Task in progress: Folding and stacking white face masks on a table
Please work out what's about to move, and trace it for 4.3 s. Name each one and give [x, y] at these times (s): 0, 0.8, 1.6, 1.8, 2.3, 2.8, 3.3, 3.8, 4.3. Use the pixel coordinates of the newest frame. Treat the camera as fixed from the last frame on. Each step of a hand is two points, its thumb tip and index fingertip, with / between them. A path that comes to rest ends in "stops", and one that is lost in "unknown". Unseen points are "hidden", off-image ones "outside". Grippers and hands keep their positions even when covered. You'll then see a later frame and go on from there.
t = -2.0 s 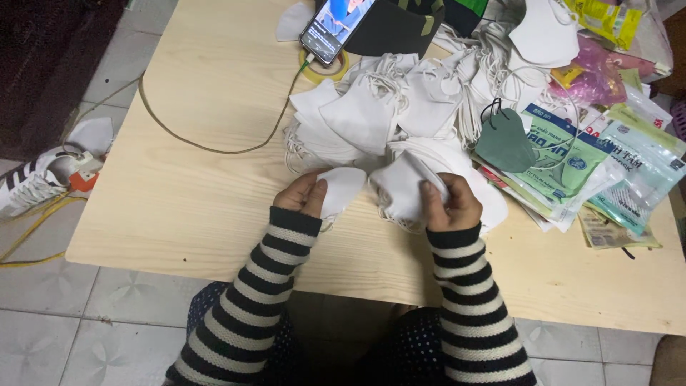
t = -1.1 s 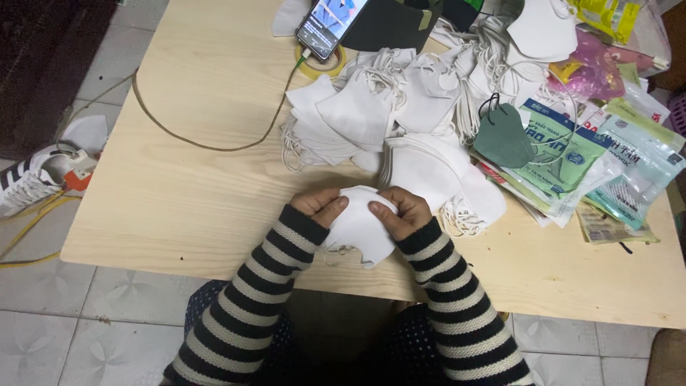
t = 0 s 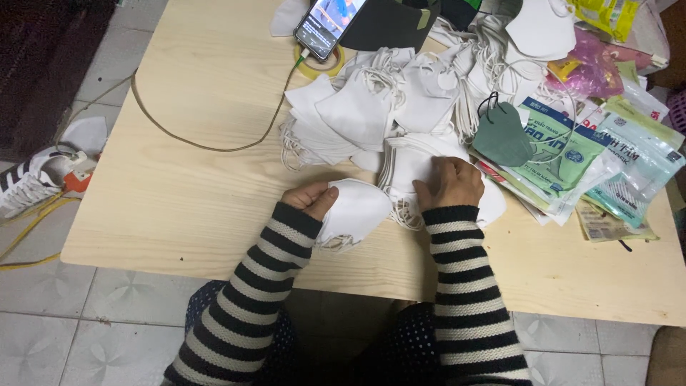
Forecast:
white face mask: [418, 172] [418, 172] [418, 167] [419, 176] [366, 220] [362, 221] [361, 222] [363, 223] [361, 213]
left hand: [340, 185]/[345, 189] [342, 184]/[345, 191] [339, 185]/[342, 188] [335, 184]/[338, 183] [340, 189]/[344, 189] [341, 185]/[350, 193] [341, 188]/[353, 192] [357, 208]/[357, 194] [351, 194]/[353, 189]
right hand: [419, 185]/[436, 162] [421, 185]/[437, 161] [415, 185]/[428, 170] [425, 180]/[436, 175] [375, 203]/[378, 205] [368, 205]/[371, 205] [366, 204]/[370, 205] [370, 202]/[372, 203] [360, 202]/[382, 168]

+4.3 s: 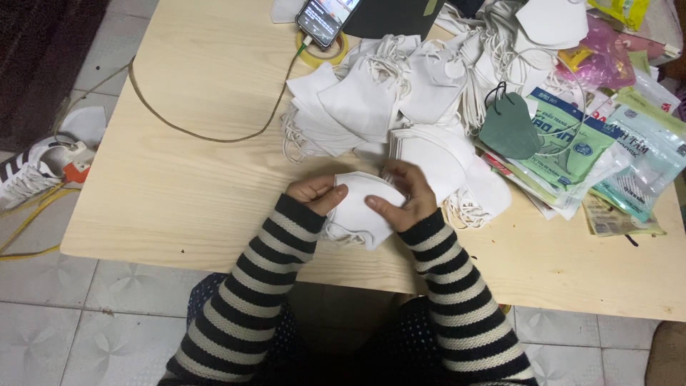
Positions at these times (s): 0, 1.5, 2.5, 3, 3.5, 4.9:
white face mask: [432, 160] [423, 161] [364, 218] [358, 204] [353, 198] hidden
white face mask: hidden hidden [427, 162] [427, 162] [427, 162] [365, 214]
left hand: [353, 188]/[356, 183] [333, 179]/[337, 179] [351, 190]/[356, 188] [338, 182]/[341, 178] [335, 174]/[335, 166] [347, 184]/[349, 182]
right hand: [363, 195]/[386, 161] [421, 180]/[439, 170] [367, 204]/[374, 203] [376, 200]/[383, 191] [422, 178]/[444, 148] [379, 186]/[382, 185]

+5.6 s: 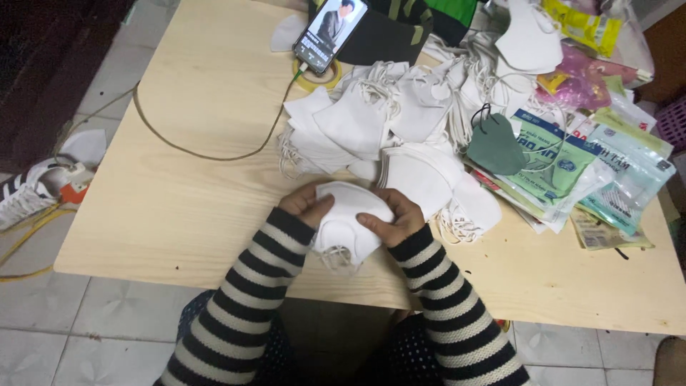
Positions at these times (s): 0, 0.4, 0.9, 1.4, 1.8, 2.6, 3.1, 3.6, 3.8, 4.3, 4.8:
stack of white face masks: [348, 222] [338, 222] [337, 224] [342, 232] [334, 233] [341, 240] [333, 242] [343, 240] [341, 241] [346, 246] [352, 236]
white face mask: [353, 220] [341, 218] [339, 220] [343, 231] [331, 231] hidden hidden hidden hidden hidden hidden
white face mask: [418, 179] [418, 179] [418, 179] [416, 184] [389, 220] [340, 239] [359, 234] [350, 238] [344, 240] [346, 246] [355, 234]
left hand: [332, 197]/[334, 187] [319, 205]/[315, 175] [316, 207]/[325, 192] [329, 213]/[333, 200] [326, 206]/[330, 199] [330, 212]/[334, 210] [329, 209]/[335, 204] [332, 214]/[331, 208] [332, 210]/[333, 212] [339, 223]/[341, 222] [332, 211]/[329, 220]
right hand: [359, 216]/[372, 195] [373, 212]/[384, 197] [412, 200]/[436, 167] [425, 190]/[441, 182] [405, 213]/[414, 189] [361, 221]/[363, 212] [391, 210]/[392, 206] [375, 217]/[377, 215] [361, 221]/[375, 200] [360, 222]/[366, 220] [420, 190]/[435, 169]

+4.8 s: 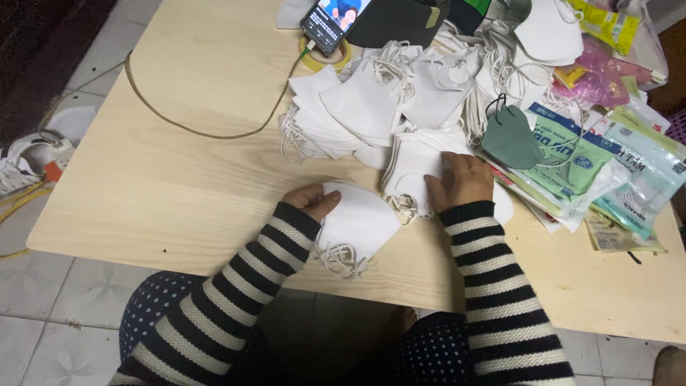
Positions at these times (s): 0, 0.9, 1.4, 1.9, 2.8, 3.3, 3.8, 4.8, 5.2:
white face mask: [360, 220] [348, 210] hidden hidden hidden hidden hidden hidden hidden
white face mask: [420, 167] [415, 194] [367, 223] [365, 213] [358, 214] hidden hidden hidden hidden
white face mask: hidden hidden [421, 162] [421, 162] [430, 179] [371, 221] [368, 223] [362, 222] [362, 221]
left hand: [335, 195]/[332, 205] [334, 182]/[337, 192] [342, 189]/[348, 194] [334, 189]/[335, 193] [330, 191]/[332, 188] [343, 192]/[350, 189] [347, 203]/[347, 202] [350, 190]/[340, 188] [349, 195]/[346, 188]
right hand: [429, 178]/[446, 156] [441, 179]/[448, 169] [387, 203]/[391, 196] [425, 173]/[447, 163] [452, 176]/[461, 170] [380, 208]/[386, 204] [371, 210]/[378, 205] [424, 183]/[446, 157] [425, 181]/[446, 158]

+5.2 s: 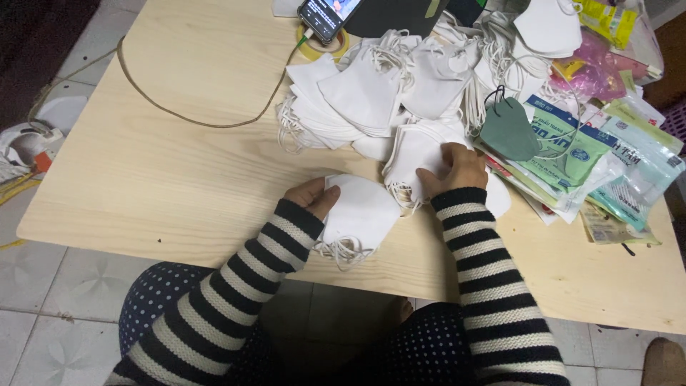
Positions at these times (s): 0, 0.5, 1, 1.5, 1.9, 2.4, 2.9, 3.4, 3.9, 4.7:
white face mask: [419, 157] [438, 152] [374, 215] [365, 213] [365, 212] [364, 213] [363, 214] [353, 213] hidden hidden
white face mask: hidden hidden [423, 154] [423, 154] [423, 154] [423, 154] [422, 156] [412, 180] [366, 211] [365, 212]
left hand: [347, 184]/[344, 179] [340, 188]/[337, 184] [346, 186]/[350, 183] [342, 180]/[332, 186] [336, 187]/[339, 183] [339, 186]/[343, 184] [340, 186]/[344, 185] [335, 186]/[339, 183] [338, 180]/[342, 178] [336, 190]/[334, 188]
right hand: [423, 173]/[445, 149] [468, 150]/[473, 148] [383, 201]/[388, 198] [385, 190]/[388, 185] [428, 172]/[449, 149] [426, 172]/[450, 153] [437, 166]/[452, 162] [435, 167]/[446, 159] [383, 195]/[392, 192] [431, 172]/[451, 152]

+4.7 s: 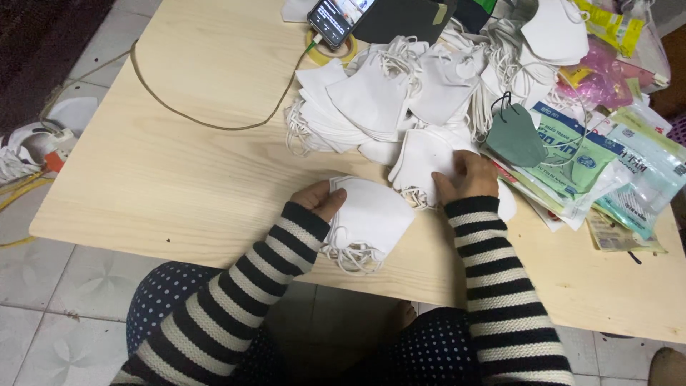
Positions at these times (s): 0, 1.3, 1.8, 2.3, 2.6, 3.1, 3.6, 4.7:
white face mask: [426, 161] [372, 207] [369, 210] [370, 213] [368, 213] hidden hidden hidden
white face mask: hidden [428, 157] [428, 157] [428, 157] [426, 163] [394, 187] [373, 206] [371, 211]
left hand: [343, 193]/[340, 190] [337, 180]/[343, 179] [345, 183]/[348, 182] [345, 185]/[346, 181] [342, 185]/[344, 183] [346, 181]/[346, 179] [338, 177]/[342, 179] [347, 185]/[348, 179]
right hand: [436, 176]/[457, 156] [385, 203]/[391, 176] [380, 206]/[387, 178] [435, 178]/[458, 151] [442, 168]/[455, 164] [403, 184]/[411, 178] [385, 205]/[397, 203] [443, 178]/[477, 146]

